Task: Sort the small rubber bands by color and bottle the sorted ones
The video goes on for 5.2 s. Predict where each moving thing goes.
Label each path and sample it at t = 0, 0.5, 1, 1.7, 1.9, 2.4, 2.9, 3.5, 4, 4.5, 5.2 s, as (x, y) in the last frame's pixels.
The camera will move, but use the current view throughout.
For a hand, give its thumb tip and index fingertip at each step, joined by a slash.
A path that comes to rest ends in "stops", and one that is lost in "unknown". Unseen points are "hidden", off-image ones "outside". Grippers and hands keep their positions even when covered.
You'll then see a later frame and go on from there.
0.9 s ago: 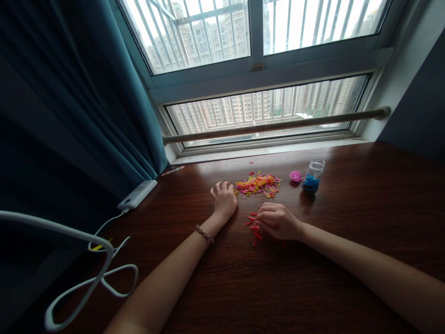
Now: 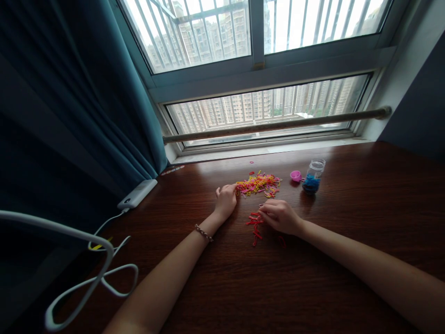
bunch of red rubber bands: (255, 225) (255, 225) (255, 225) (256, 229) (256, 225) (254, 227) (256, 227) (256, 227) (256, 227) (256, 227) (258, 238)
left hand: (234, 191)/(239, 186) (233, 194)/(240, 192) (234, 193)/(240, 191) (262, 216)/(266, 211) (258, 210)/(262, 205) (238, 193)/(246, 184) (237, 194)/(242, 189) (236, 192)/(239, 186) (235, 190)/(239, 190) (238, 187)/(240, 192) (268, 225)/(257, 226)
right hand: (262, 214)/(261, 218) (261, 214)/(261, 219) (267, 200)/(265, 204) (273, 195)/(272, 191) (275, 192)/(272, 190) (262, 227)/(255, 225) (269, 198)/(264, 200) (268, 199)/(264, 201) (270, 196)/(266, 200) (285, 181)/(281, 183) (279, 190)/(277, 188)

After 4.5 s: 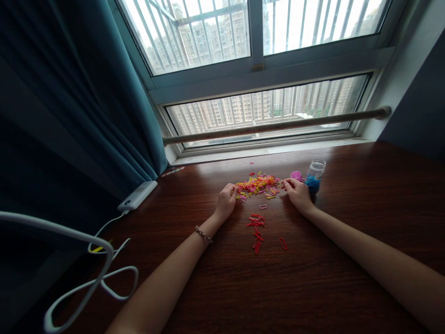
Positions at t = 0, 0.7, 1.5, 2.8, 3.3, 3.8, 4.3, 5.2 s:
bunch of red rubber bands: (257, 229) (259, 240) (259, 230) (259, 233) stops
left hand: (238, 188)/(240, 193) (269, 227)/(257, 228) (262, 213)/(257, 217) (266, 215)/(263, 217) (262, 207)/(261, 218) (236, 190)/(238, 183) (234, 188)/(236, 184) (231, 192)/(233, 186)
right hand: (285, 182)/(281, 183) (279, 191)/(277, 189) (284, 186)/(275, 184) (271, 194)/(270, 198) (275, 190)/(271, 197) (279, 188)/(274, 186) (270, 198)/(264, 193) (279, 187)/(274, 189)

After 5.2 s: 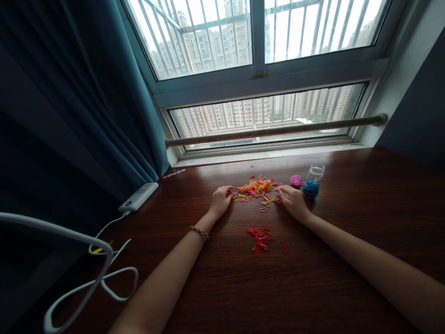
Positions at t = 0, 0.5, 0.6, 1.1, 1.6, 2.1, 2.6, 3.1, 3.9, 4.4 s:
left hand: (231, 194)/(234, 189) (231, 195)/(234, 190) (230, 195)/(235, 190) (232, 193)/(233, 190) (229, 190)/(232, 187) (234, 188)/(233, 186) (250, 202)/(253, 199) (239, 197)/(243, 191) (238, 196)/(242, 195) (234, 194)/(234, 194)
right hand: (279, 190)/(274, 192) (273, 197)/(268, 197) (271, 200)/(266, 200) (274, 196)/(268, 197) (276, 194)/(270, 194) (262, 219)/(262, 229) (268, 201)/(264, 189) (272, 193)/(267, 190) (278, 191)/(278, 191) (278, 191)/(278, 191)

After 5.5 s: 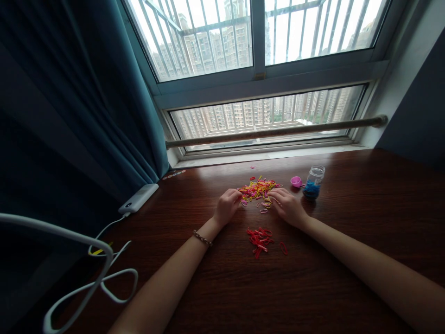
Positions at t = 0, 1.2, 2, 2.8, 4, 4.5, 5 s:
left hand: (242, 198)/(245, 198) (240, 198)/(243, 195) (234, 194)/(238, 188) (238, 194)/(237, 193) (242, 202)/(250, 196) (241, 198)/(246, 191) (260, 219)/(267, 216)
right hand: (272, 200)/(265, 196) (270, 202)/(266, 194) (271, 210)/(263, 209) (278, 193)/(275, 203) (262, 194)/(254, 191) (267, 191)/(260, 192) (268, 191)/(261, 183)

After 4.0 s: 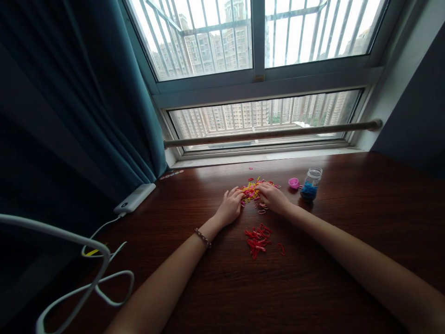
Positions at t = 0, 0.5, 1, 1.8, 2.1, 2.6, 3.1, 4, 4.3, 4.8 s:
left hand: (240, 202)/(248, 197) (239, 199)/(244, 192) (257, 220)/(265, 217) (247, 205)/(251, 202) (245, 194)/(247, 190) (246, 198)/(253, 194) (243, 193)/(248, 188) (242, 192)/(244, 190) (236, 188)/(236, 184) (251, 193)/(251, 192)
right hand: (260, 194)/(252, 192) (265, 192)/(258, 193) (266, 191)/(259, 184) (269, 186)/(264, 183) (267, 184)/(267, 183) (261, 215)/(255, 216) (271, 184)/(267, 184) (269, 187)/(265, 186) (269, 186)/(265, 186) (256, 196)/(251, 195)

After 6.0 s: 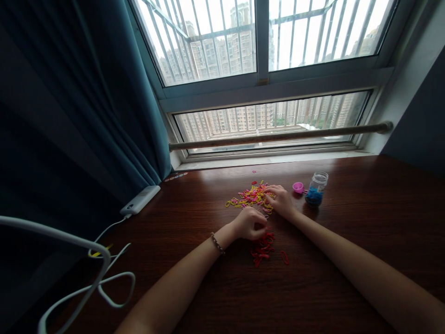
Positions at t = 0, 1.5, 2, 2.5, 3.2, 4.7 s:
left hand: (266, 229)/(257, 234) (243, 194)/(248, 192) (239, 192)/(242, 190) (239, 191)/(241, 191) (248, 199)/(249, 205) (241, 194)/(245, 196)
right hand: (265, 194)/(262, 194) (263, 191)/(261, 200) (275, 185)/(272, 192) (278, 183)/(274, 186) (273, 183)/(270, 196) (270, 192)/(267, 203)

